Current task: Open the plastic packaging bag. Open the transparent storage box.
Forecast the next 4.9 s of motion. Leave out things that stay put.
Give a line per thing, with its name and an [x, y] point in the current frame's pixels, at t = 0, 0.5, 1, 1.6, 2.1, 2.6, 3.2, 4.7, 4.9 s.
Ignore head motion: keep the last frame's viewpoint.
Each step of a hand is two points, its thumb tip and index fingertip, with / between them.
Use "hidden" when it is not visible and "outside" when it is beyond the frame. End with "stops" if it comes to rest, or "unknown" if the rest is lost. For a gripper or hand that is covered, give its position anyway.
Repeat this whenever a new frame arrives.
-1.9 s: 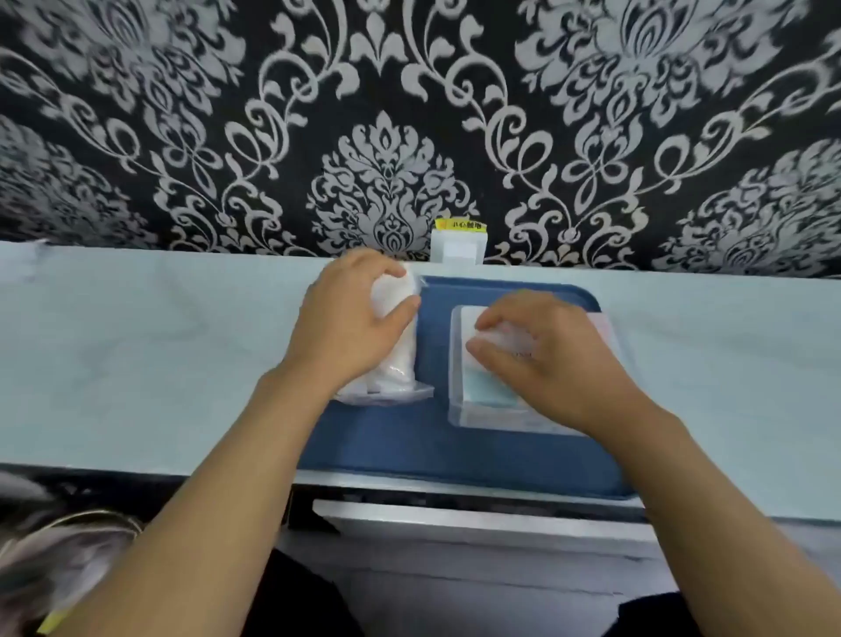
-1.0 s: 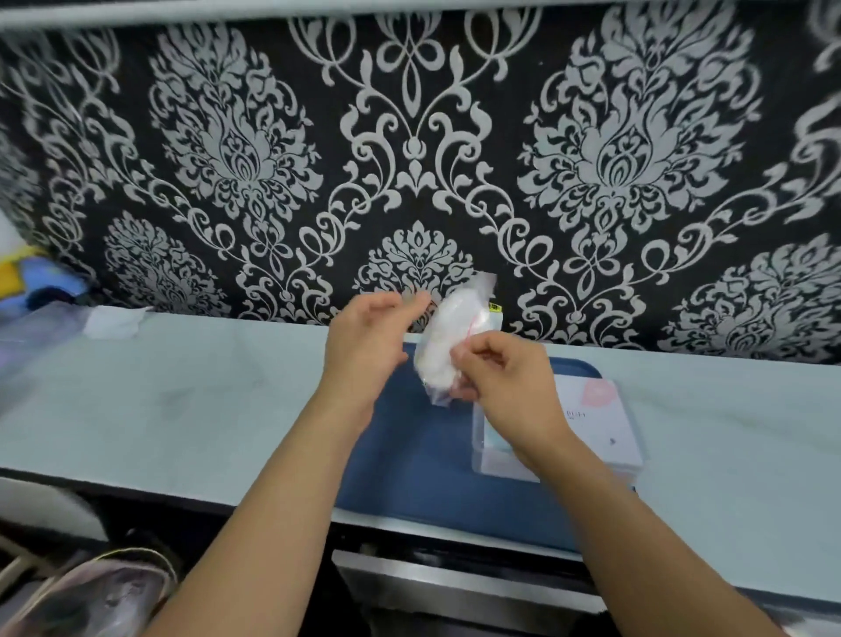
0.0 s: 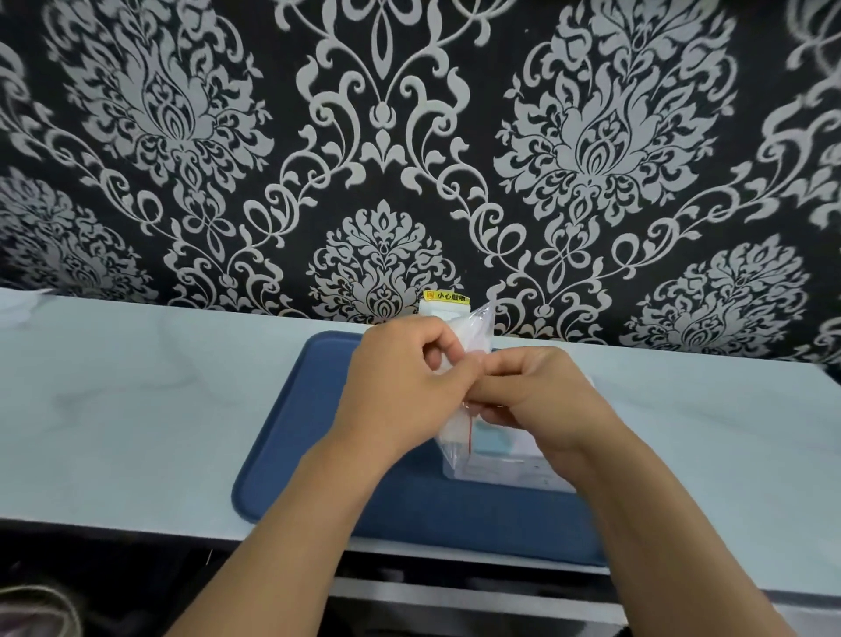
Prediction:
clear plastic bag of cotton pads: [463, 361] [446, 361] [441, 351] [431, 350] [424, 357] [391, 353] [358, 371] [373, 384] [390, 377]
left hand: [478, 354]/[458, 371] [466, 362]/[452, 363] [448, 349]/[446, 363] [390, 319]/[389, 330] [370, 306]/[370, 316] [383, 367]/[364, 326] [484, 476]/[467, 323] [359, 398]/[366, 349] [384, 361]/[375, 368]
right hand: [456, 391]/[459, 393] [456, 371]/[451, 374] [447, 362]/[439, 370] [483, 358]/[479, 372] [488, 377]/[496, 369] [378, 396]/[373, 391] [506, 473]/[480, 362] [334, 514]/[329, 488] [409, 452]/[394, 398]

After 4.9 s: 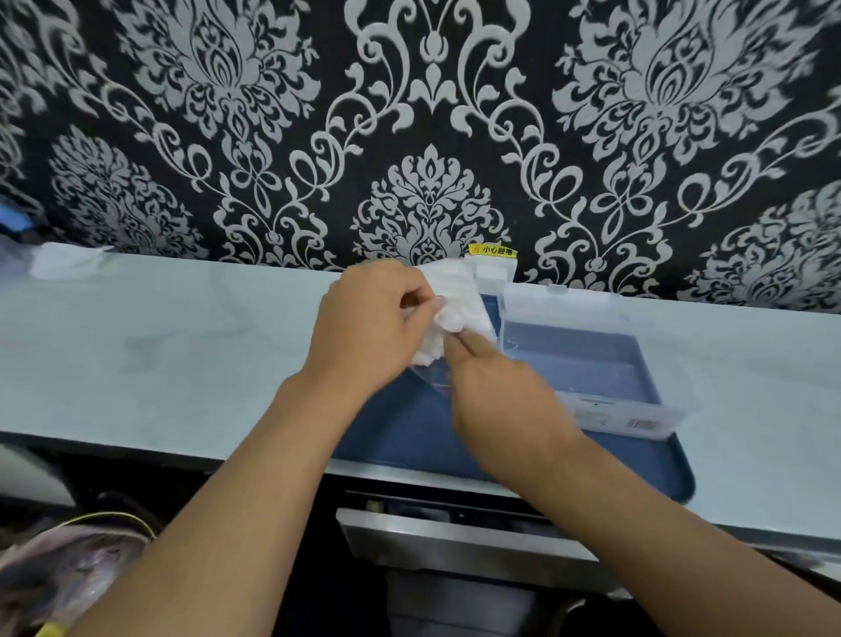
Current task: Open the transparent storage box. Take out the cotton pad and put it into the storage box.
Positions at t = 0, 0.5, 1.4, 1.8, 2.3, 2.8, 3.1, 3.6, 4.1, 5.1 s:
clear plastic bag of cotton pads: [449, 315] [443, 314] [439, 318] [447, 318] [447, 317] [439, 308] [442, 318] [432, 322] stops
stack of white cotton pads: hidden hidden hidden [451, 347] [448, 349] [444, 352] [523, 294] [566, 285] [579, 302] [643, 321]
left hand: [442, 299]/[432, 308] [445, 336]/[413, 278] [436, 360]/[428, 293] [464, 362]/[446, 299] [431, 353]/[434, 303] [413, 341]/[423, 301] [428, 358]/[431, 284] [554, 258]/[517, 265] [592, 333]/[558, 262] [577, 345]/[563, 317]
right hand: [465, 393]/[449, 340] [489, 344]/[472, 312] [483, 351]/[471, 339] [483, 349]/[473, 337] [487, 349]/[472, 338] [439, 376]/[448, 348] [518, 289]/[519, 269] [551, 292]/[545, 247] [602, 247]/[581, 231] [642, 306]/[638, 313]

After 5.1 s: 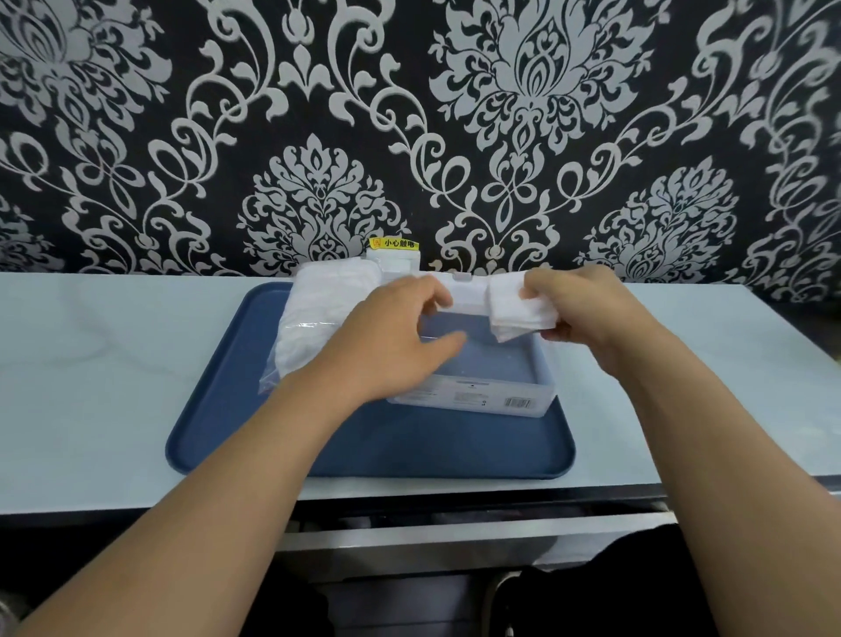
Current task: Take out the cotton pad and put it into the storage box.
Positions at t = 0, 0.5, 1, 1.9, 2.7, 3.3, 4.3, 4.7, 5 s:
transparent lidded storage box: [480, 361] [480, 377] [459, 366] stops
stack of white cotton pads: [518, 305] [503, 351] [522, 346] [537, 349] [510, 366] [482, 347] stops
left hand: [464, 333]/[452, 306] [499, 385]/[477, 389] [529, 378]/[511, 351] [549, 356]/[507, 365] [476, 374]/[496, 374] [416, 294]/[433, 290] [291, 358]/[292, 297] [291, 348]/[292, 295] [280, 350]/[287, 295]
right hand: [523, 289]/[523, 297] [496, 333]/[520, 314] [524, 309]/[536, 300] [548, 326]/[554, 339] [495, 322]/[522, 334] [446, 267]/[437, 265] [328, 364]/[331, 334] [315, 345]/[319, 331] [283, 348]/[292, 325]

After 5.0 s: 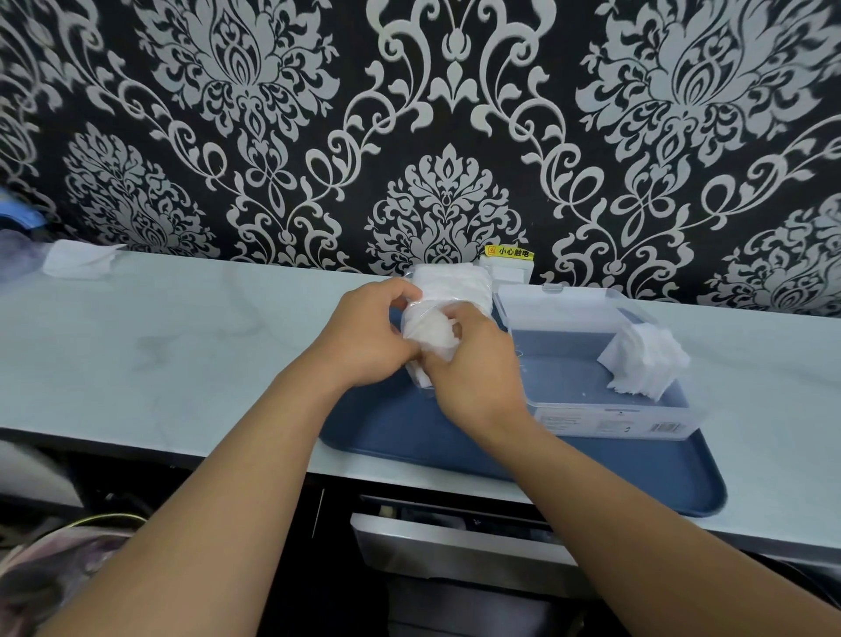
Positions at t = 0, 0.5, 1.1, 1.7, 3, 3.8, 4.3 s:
clear plastic bag of cotton pads: [447, 302] [433, 322] [475, 316] stops
stack of white cotton pads: [435, 334] [489, 325] [538, 292] [562, 288] [567, 313] [616, 295] [596, 362]
left hand: [413, 345]/[421, 294] [416, 338]/[423, 282] [516, 284]/[529, 280] [553, 284]/[564, 274] [581, 312]/[575, 286] [578, 311]/[563, 270] [570, 372]/[580, 364]
right hand: [421, 343]/[429, 322] [477, 325]/[480, 316] [560, 291]/[572, 303] [582, 281]/[586, 287] [579, 254]/[579, 193] [625, 282]/[662, 310] [607, 337]/[641, 324]

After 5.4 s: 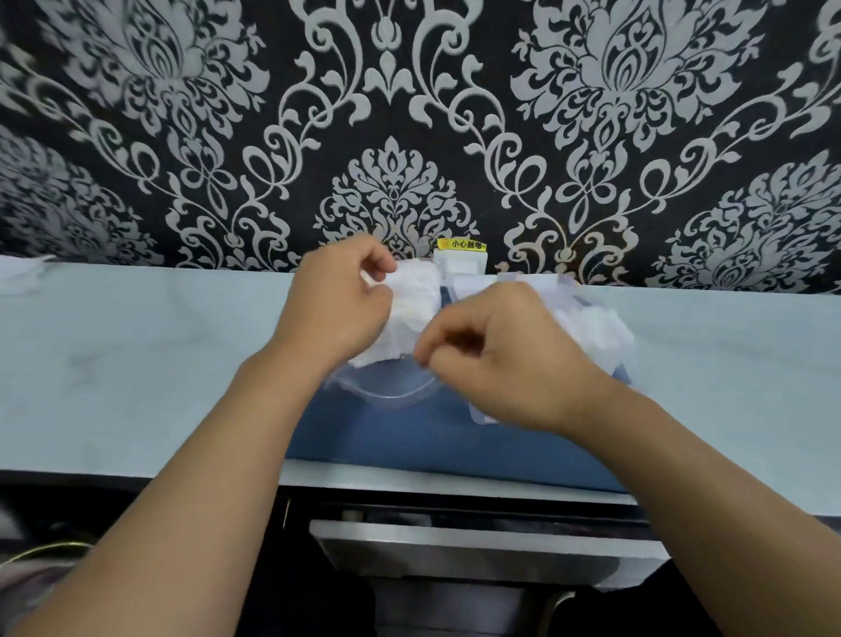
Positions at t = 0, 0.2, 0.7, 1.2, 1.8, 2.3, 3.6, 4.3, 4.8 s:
clear plastic bag of cotton pads: [401, 319] [390, 325] [385, 313] [375, 302] [380, 309] [378, 312] [438, 360] stops
stack of white cotton pads: hidden hidden hidden hidden [379, 348] [386, 356] [482, 268] [493, 261] [496, 269]
left hand: [376, 288]/[394, 270] [364, 316]/[350, 295] [364, 345]/[360, 329] [365, 325]/[369, 300] [360, 333]/[366, 312] [356, 339]/[365, 318] [440, 269]/[460, 268] [453, 274]/[475, 274] [455, 272]/[478, 277]
right hand: [443, 350]/[424, 365] [403, 425]/[403, 428] [398, 373]/[394, 281] [381, 331]/[370, 321] [409, 355]/[394, 344] [416, 363]/[396, 343] [495, 262]/[505, 258] [505, 252]/[505, 258] [506, 260]/[512, 266]

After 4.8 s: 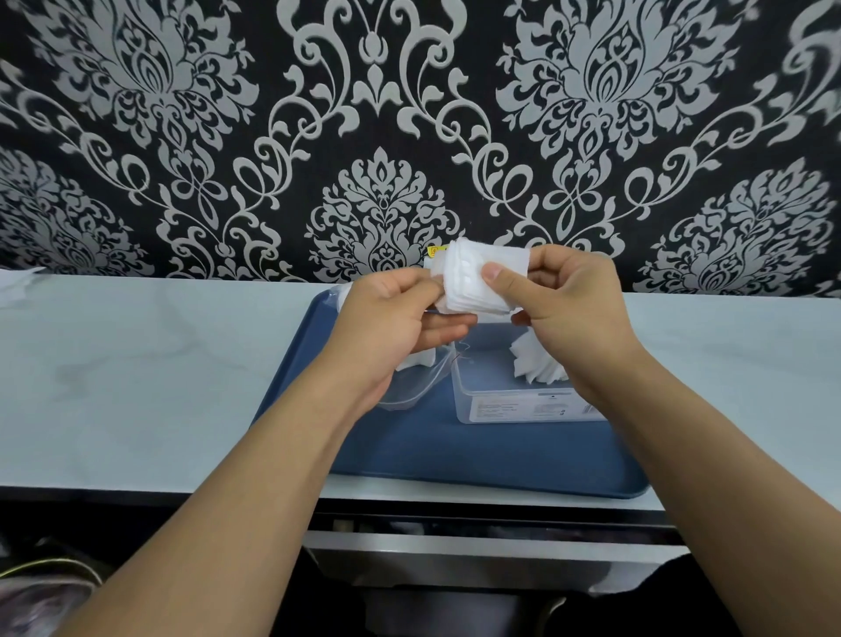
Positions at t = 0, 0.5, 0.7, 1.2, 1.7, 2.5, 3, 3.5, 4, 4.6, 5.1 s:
stack of white cotton pads: [481, 277] [482, 268] [479, 269] [484, 260] [484, 270] [483, 256] [482, 262] [468, 289] [478, 283] [479, 286] [481, 290]
left hand: [441, 281]/[464, 285] [452, 263]/[473, 275] [453, 268]/[473, 279] [459, 277]/[473, 279] [468, 282]/[479, 280] [457, 261]/[473, 264] [469, 281]/[480, 267] [458, 269]/[466, 286] [448, 271]/[472, 273] [447, 315]/[484, 284] [465, 301]/[494, 283]
right hand: [490, 268]/[496, 274] [491, 261]/[506, 253] [495, 256]/[495, 249] [530, 230]/[529, 238] [504, 251]/[514, 247] [510, 245]/[528, 244] [494, 264]/[518, 255] [471, 306]/[482, 256] [486, 291]/[490, 275] [490, 289]/[501, 266] [491, 295]/[489, 275]

